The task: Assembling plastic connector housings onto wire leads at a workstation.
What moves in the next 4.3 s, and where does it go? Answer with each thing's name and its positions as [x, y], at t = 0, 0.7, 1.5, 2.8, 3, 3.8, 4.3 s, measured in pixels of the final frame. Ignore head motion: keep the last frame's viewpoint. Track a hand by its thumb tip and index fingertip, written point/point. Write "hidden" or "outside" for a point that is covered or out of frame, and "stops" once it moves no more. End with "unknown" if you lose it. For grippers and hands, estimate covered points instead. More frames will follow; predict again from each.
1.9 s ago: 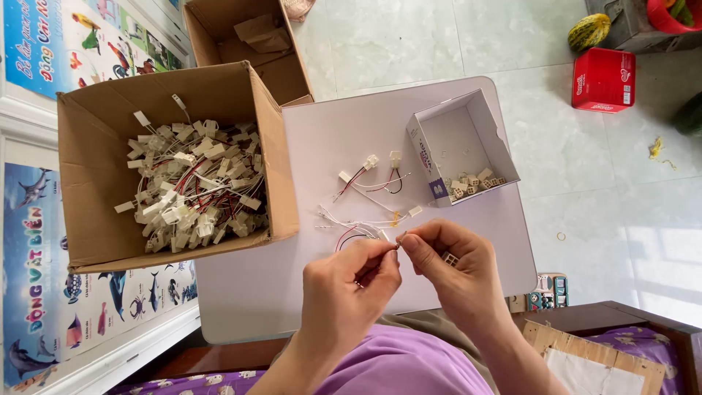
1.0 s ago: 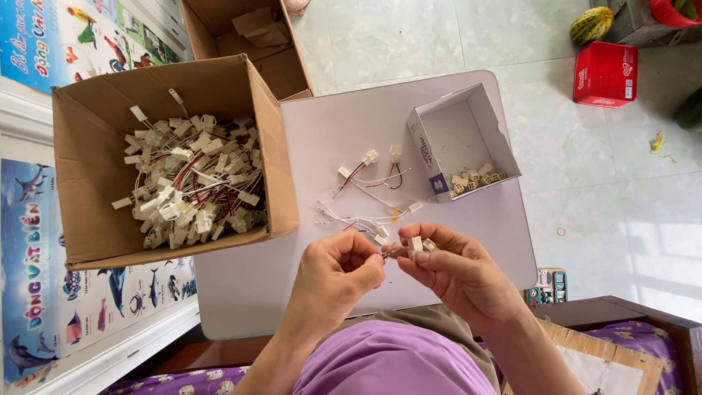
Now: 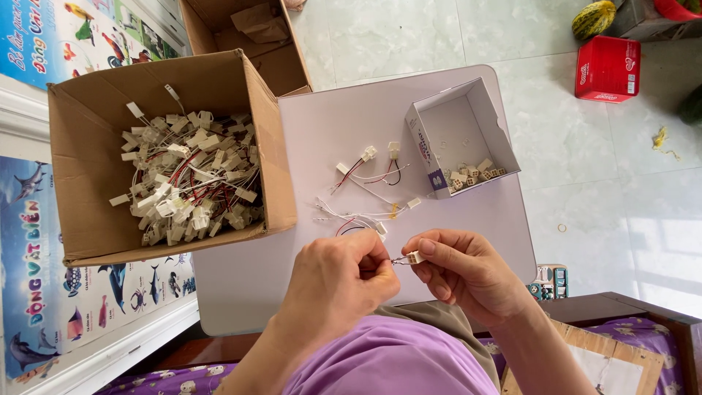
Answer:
red and black wire lead with plug: [397, 260] [398, 254] [391, 258] [451, 219] [435, 210] [417, 220] [409, 234]
white plastic connector housing: [415, 258] [412, 248] [401, 256] [470, 219] [458, 212] [443, 216] [429, 233]
left hand: [386, 267]/[377, 266] [389, 262]/[377, 269] [388, 266]/[379, 267] [455, 137]/[457, 128] [448, 179]/[451, 176] [440, 219]/[440, 205] [412, 215]/[417, 210]
right hand: [428, 242]/[410, 251] [425, 235]/[409, 242] [412, 242]/[397, 250] [486, 210]/[469, 211] [476, 205]/[465, 208] [461, 208]/[451, 212] [441, 220]/[430, 225]

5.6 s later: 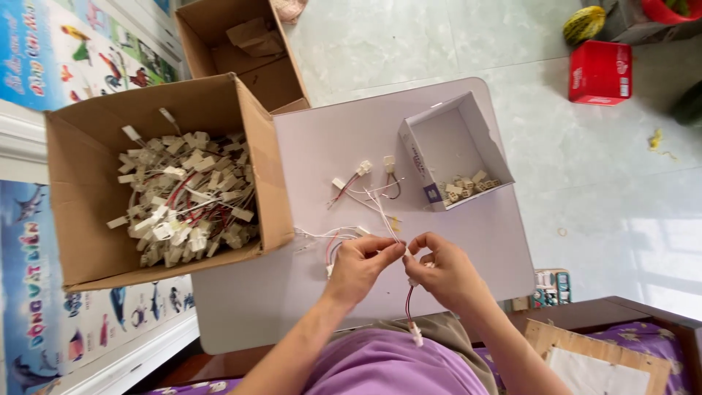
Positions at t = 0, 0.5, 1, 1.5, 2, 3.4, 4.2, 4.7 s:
red and black wire lead with plug: [408, 307] [403, 328] [410, 296] [416, 302] [408, 298] hidden [429, 263] hidden
white plastic connector housing: [418, 275] [422, 272] [427, 266] [428, 275] [424, 277] hidden [445, 262] [436, 247]
white wire lead with plug: [391, 228] [369, 268] [379, 307] [373, 307] [377, 311] [330, 354] hidden hidden
left hand: [402, 252]/[401, 245] [361, 216]/[371, 220] [394, 257]/[404, 257] [391, 258]/[405, 272] [389, 262]/[397, 288] [400, 284]/[395, 299] [424, 223]/[419, 237] [433, 229]/[429, 226]
right hand: [406, 259]/[412, 256] [395, 282]/[388, 271] [420, 235]/[411, 237] [417, 245]/[411, 252] [411, 248]/[405, 252] [410, 260]/[407, 263] [453, 243]/[437, 258] [442, 232]/[427, 236]

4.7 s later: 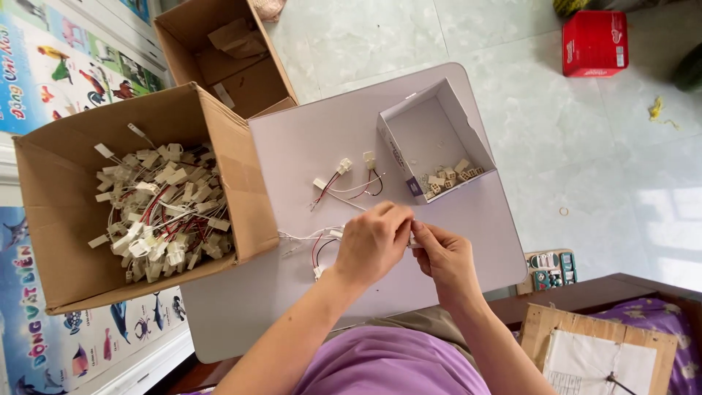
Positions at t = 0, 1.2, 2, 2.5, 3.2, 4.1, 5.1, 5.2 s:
white plastic connector housing: [414, 240] [382, 249] hidden hidden hidden hidden hidden hidden
red and black wire lead with plug: [329, 182] [329, 182] [356, 177] [356, 217] [360, 286] [377, 252] [357, 310] [356, 310]
white plastic connector housing: hidden hidden [411, 247] hidden hidden hidden [398, 246] [397, 246]
left hand: [408, 223]/[404, 220] [369, 255]/[372, 241] [353, 181]/[346, 177] [353, 231]/[363, 227] [364, 246]/[379, 252] [364, 263]/[377, 274] [373, 279]/[381, 292] [373, 279]/[380, 293]
right hand: [420, 224]/[407, 229] [394, 232]/[392, 242] [403, 205]/[385, 218] [384, 238]/[379, 261] [388, 232]/[380, 233] [387, 249]/[378, 248] [408, 250]/[403, 229] [406, 253]/[402, 233]

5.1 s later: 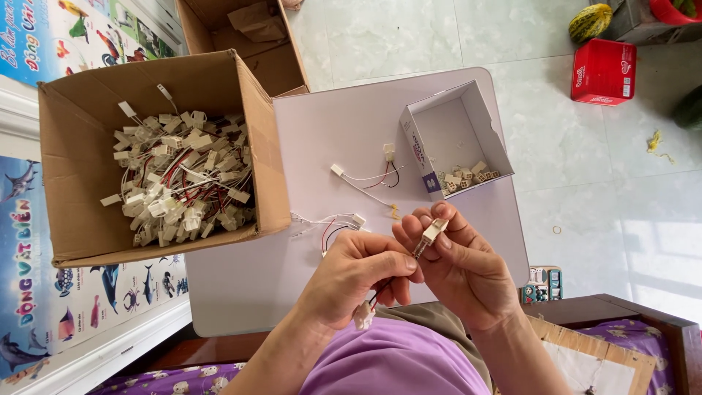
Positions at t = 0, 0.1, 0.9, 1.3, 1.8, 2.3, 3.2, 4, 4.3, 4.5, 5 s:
small white cardboard box: [456, 140] [456, 140] [456, 140] [456, 140] [456, 140] [456, 140] [452, 166] [436, 169] stops
red and black wire lead with plug: [378, 292] [378, 292] [359, 285] [397, 241] [399, 238] [408, 243] [419, 250] [410, 248] [405, 247] hidden hidden
white plastic connector housing: [434, 229] [433, 229] [408, 237] [414, 232] [406, 239] [412, 249] [445, 235] [434, 241] [429, 244] [415, 248] [406, 243]
left hand: [406, 260]/[412, 273] [406, 260]/[411, 275] [392, 250]/[395, 265] [391, 248]/[389, 258] [394, 244]/[381, 264] [405, 246]/[402, 257] [419, 166]/[429, 157] [448, 199]/[455, 191] [420, 226]/[421, 210] [403, 239]/[402, 233] [395, 252]/[396, 231]
right hand: [444, 234]/[441, 214] [441, 237]/[440, 216] [425, 233]/[409, 223] [420, 231]/[410, 228] [415, 236]/[401, 233] [424, 241]/[410, 241] [439, 233]/[438, 220] [460, 208]/[444, 221] [433, 229]/[417, 235] [424, 235]/[405, 239] [423, 233]/[415, 238]

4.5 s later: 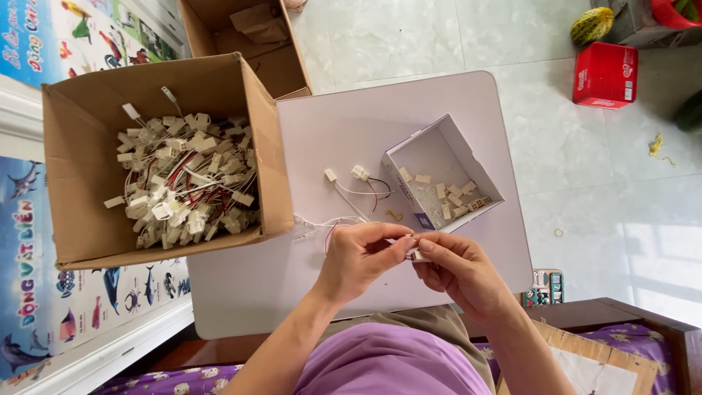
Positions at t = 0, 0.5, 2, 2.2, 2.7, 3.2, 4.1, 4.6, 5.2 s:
red and black wire lead with plug: hidden hidden [367, 294] [365, 294] [353, 321] [396, 290] [391, 293] [395, 297] [392, 293]
white plastic connector housing: [420, 256] [412, 251] [384, 273] [381, 274] [367, 297] [412, 261] stops
white wire lead with plug: [351, 194] [351, 194] [347, 209] [346, 208] [358, 248] [354, 274] [362, 282] [359, 277] [386, 248]
left hand: [409, 247]/[408, 241] [402, 260]/[404, 240] [320, 211]/[320, 208] [321, 214]/[319, 211] [357, 248]/[361, 249] [361, 239]/[369, 240] [380, 251]/[389, 256] [365, 245]/[378, 253] [381, 252]/[381, 261]
right hand: [429, 242]/[411, 246] [429, 241]/[420, 245] [375, 249]/[370, 267] [373, 251]/[368, 267] [354, 277]/[350, 288] [398, 231]/[382, 228] [406, 228]/[398, 230] [410, 229]/[402, 237] [402, 229]/[397, 239]

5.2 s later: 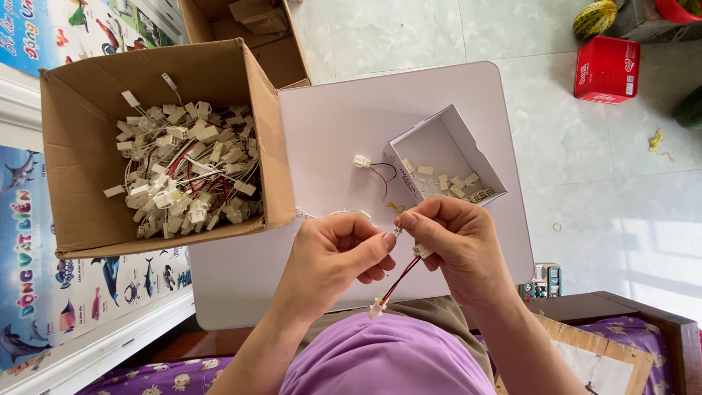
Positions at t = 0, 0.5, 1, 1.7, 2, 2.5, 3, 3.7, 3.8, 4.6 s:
red and black wire lead with plug: [398, 280] [391, 239] [396, 248] [397, 237] [398, 233] [439, 254] [436, 254] [436, 247] [443, 247] [396, 253]
white plastic connector housing: [422, 250] [417, 237] [413, 241] [422, 236] [426, 234] [455, 246] [453, 242] [453, 236] [447, 237] [410, 242]
white wire lead with plug: [395, 234] [396, 247] [405, 254] [388, 247] [382, 244] [411, 255] [420, 251] [419, 245] [426, 248] [377, 260]
left hand: [389, 238]/[388, 248] [383, 249]/[378, 257] [395, 268]/[383, 277] [396, 243]/[394, 252] [379, 195]/[387, 203] [430, 195]/[434, 192] [439, 193]/[445, 178] [431, 177]/[429, 161] [377, 183]/[376, 170] [358, 191]/[352, 184]
right hand: [410, 216]/[404, 226] [424, 213]/[418, 223] [415, 219]/[408, 228] [402, 224]/[394, 226] [428, 211]/[416, 224] [452, 226]/[454, 225] [452, 220]/[453, 222] [455, 217]/[455, 219] [459, 219]/[457, 223] [401, 220]/[398, 230]

